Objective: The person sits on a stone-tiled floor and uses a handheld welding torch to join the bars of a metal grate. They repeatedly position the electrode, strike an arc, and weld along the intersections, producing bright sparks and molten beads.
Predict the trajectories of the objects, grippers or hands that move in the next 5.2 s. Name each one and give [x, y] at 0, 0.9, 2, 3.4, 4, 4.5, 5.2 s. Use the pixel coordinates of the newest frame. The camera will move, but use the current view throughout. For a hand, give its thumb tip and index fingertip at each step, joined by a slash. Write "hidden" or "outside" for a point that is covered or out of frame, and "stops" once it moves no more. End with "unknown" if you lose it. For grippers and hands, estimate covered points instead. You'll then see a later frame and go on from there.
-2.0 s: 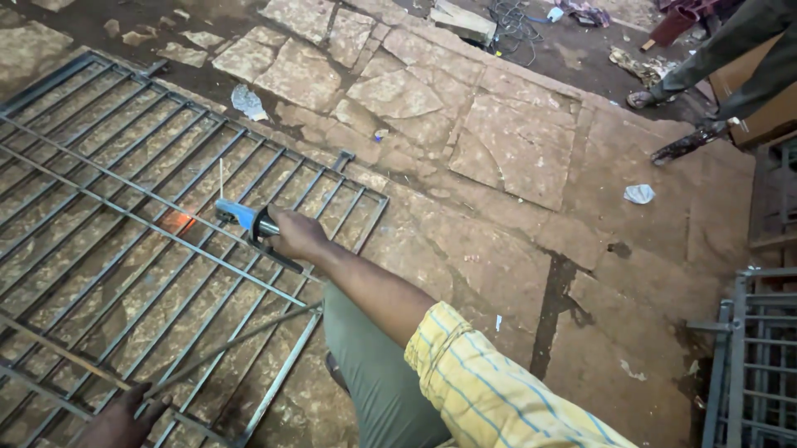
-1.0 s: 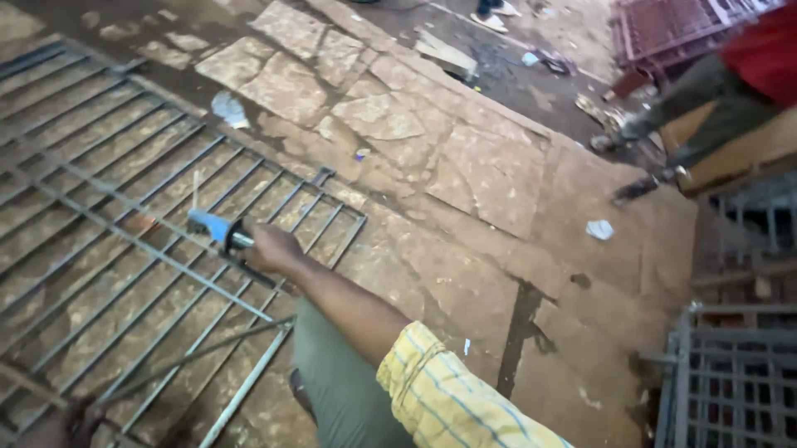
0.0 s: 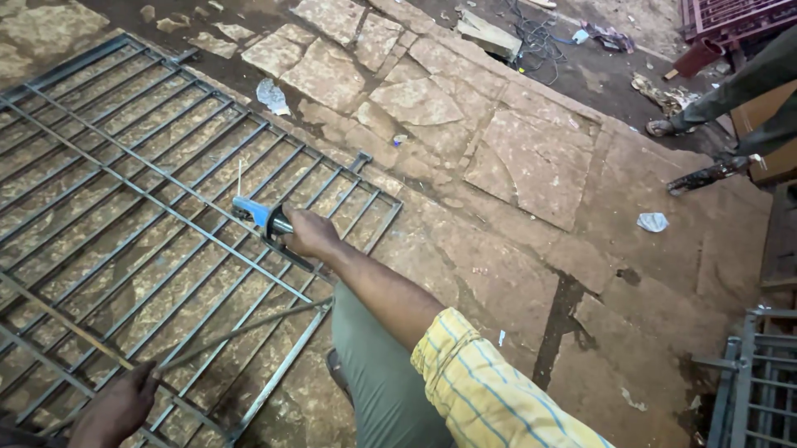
blue and black welding torch (electrode holder): [271, 219] [267, 214] [264, 220] [208, 248] [142, 286] [101, 301] [103, 304]
left hand: [159, 372]/[153, 361] [153, 367]/[139, 363] [139, 376]/[133, 361] [201, 337]/[191, 312] [161, 314]/[161, 308] [123, 319]/[120, 315] [125, 323]/[126, 317]
right hand: [285, 239]/[285, 215] [284, 234]/[281, 212] [278, 240]/[279, 215] [221, 273]/[218, 239] [409, 181]/[421, 155] [591, 141]/[668, 104] [610, 147]/[696, 122]

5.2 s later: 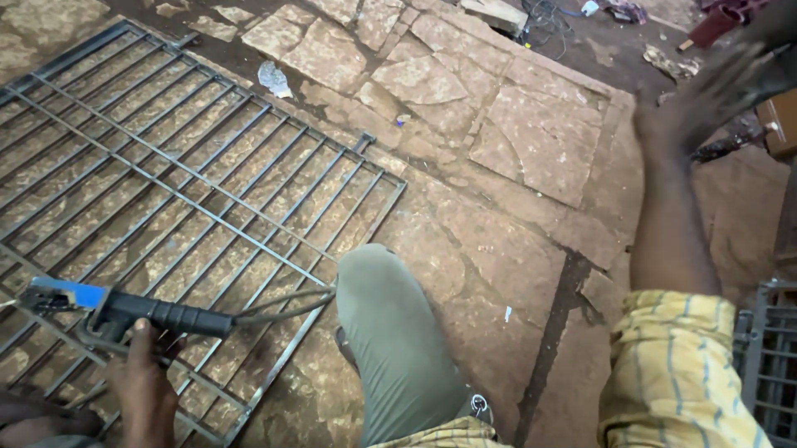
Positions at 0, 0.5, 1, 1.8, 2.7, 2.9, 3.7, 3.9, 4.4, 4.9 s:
blue and black welding torch (electrode holder): [120, 307] [121, 312] [123, 316] [141, 310] [293, 244] [320, 224] [320, 382] [320, 383] [307, 385] [316, 384]
left hand: [143, 325]/[144, 318] [143, 330]/[147, 328] [147, 333]/[142, 327] [167, 332]/[164, 326] [186, 367]/[193, 371] [134, 387]/[137, 396] [195, 400]/[161, 398] [204, 402]/[167, 398] stops
right hand: [638, 101]/[739, 62] [655, 101]/[757, 60] [555, 126]/[627, 81] [250, 326]/[246, 258] [298, 268]/[297, 226] [322, 243]/[319, 211] [345, 391]/[322, 363] stops

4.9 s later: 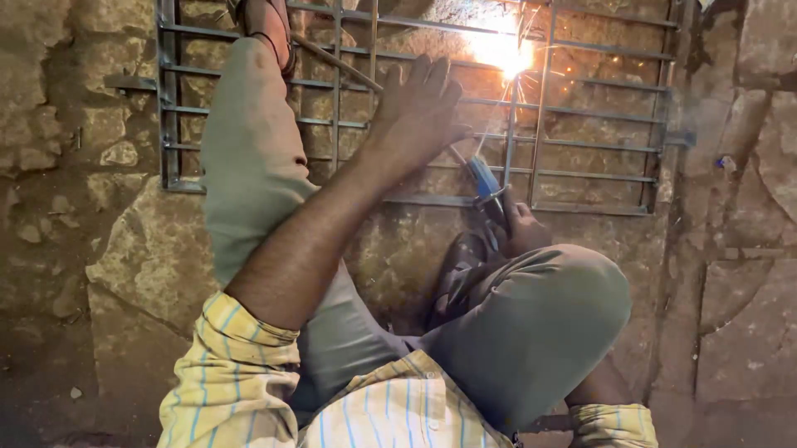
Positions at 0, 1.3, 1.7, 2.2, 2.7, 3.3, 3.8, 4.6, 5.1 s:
blue and black welding torch (electrode holder): [491, 193] [493, 196] [494, 197] [503, 198] [493, 204] [495, 202] [496, 203] [505, 197] [511, 194]
left hand: [466, 134]/[451, 89] [460, 132]/[452, 83] [463, 139]/[447, 88] [461, 146]/[444, 94] [459, 146]/[440, 93] [455, 140]/[442, 93] [459, 144]/[441, 97] [453, 149]/[436, 100] [453, 148]/[437, 103]
right hand: [492, 227]/[510, 188] [492, 228]/[512, 187] [494, 230]/[515, 189] [501, 227]/[523, 190] [493, 234]/[510, 196] [495, 234]/[513, 193] [498, 236]/[515, 194] [503, 226]/[526, 189] [505, 223]/[529, 188]

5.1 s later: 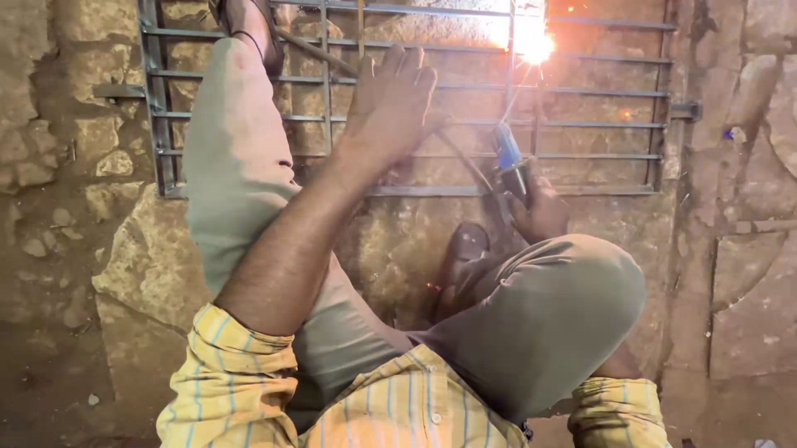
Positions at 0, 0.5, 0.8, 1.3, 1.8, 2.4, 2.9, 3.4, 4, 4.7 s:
blue and black welding torch (electrode holder): [513, 167] [526, 157] [515, 162] [508, 161] [492, 231] [497, 229] [500, 228] [503, 229] [493, 220] [507, 223]
left hand: [445, 123]/[425, 75] [444, 124]/[425, 74] [441, 123]/[426, 75] [440, 126]/[423, 76] [439, 121]/[419, 68] [446, 105]/[427, 54] [455, 103]/[436, 46] [452, 113]/[437, 57] [476, 154]/[494, 119] [456, 120]/[465, 108]
right hand: [508, 197]/[532, 159] [514, 187]/[544, 152] [508, 194]/[528, 156] [509, 197]/[530, 157] [522, 284]/[517, 241] [526, 299]/[521, 258] [528, 295]/[522, 257] [528, 296]/[521, 260] [528, 287]/[522, 252] [522, 283]/[515, 251]

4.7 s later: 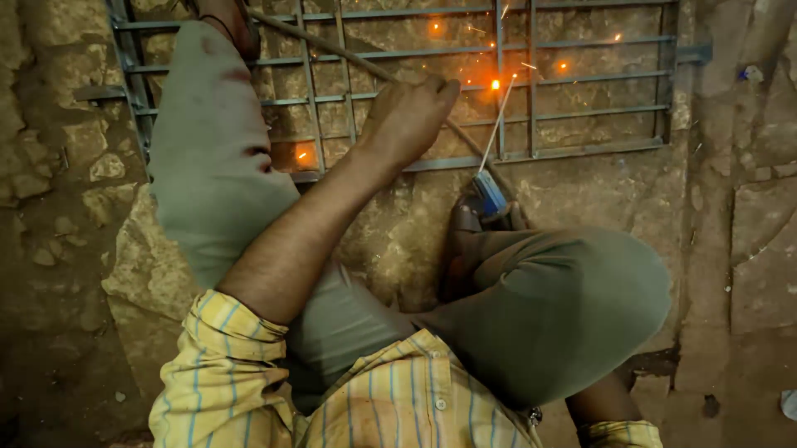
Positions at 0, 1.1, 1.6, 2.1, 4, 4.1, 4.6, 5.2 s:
blue and black welding torch (electrode holder): [496, 207] [509, 198] [508, 201] [512, 197] [611, 225] [597, 237] [569, 225] [574, 221]
left hand: [434, 108]/[442, 94] [440, 102]/[435, 100] [432, 101]/[432, 101] [405, 96]/[407, 96] unknown
right hand: [515, 265]/[507, 235] [514, 264]/[504, 236] [514, 263]/[505, 236] [521, 262]/[512, 237] [615, 232]/[606, 219] [599, 239]/[594, 225] [565, 234]/[567, 213] [567, 230]/[572, 206]

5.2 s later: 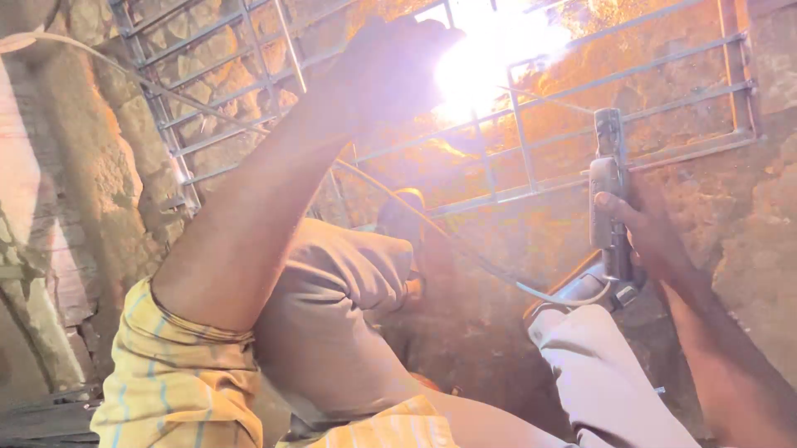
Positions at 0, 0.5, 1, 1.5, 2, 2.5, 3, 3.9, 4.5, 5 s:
blue and black welding torch (electrode holder): [609, 189] [610, 191] [616, 189] [616, 191] [638, 190] [643, 190] [649, 188] [647, 184] [701, 219] [640, 275]
left hand: [441, 90]/[457, 37] [455, 98]/[464, 64] [463, 78]/[481, 60] [459, 70]/[484, 68] [446, 68]/[482, 60] [455, 77]/[486, 58] [473, 91]/[477, 62] [455, 73]/[483, 61] [455, 85]/[480, 64] [465, 79]/[492, 60]
right hand: [602, 201]/[602, 173] [604, 199]/[601, 174] [618, 190]/[604, 190] [612, 193]/[604, 187] [627, 200]/[634, 178] [639, 198]/[638, 173] [642, 197]/[641, 172] [645, 189]/[636, 172] [680, 244]/[691, 210] [632, 285]/[630, 256]

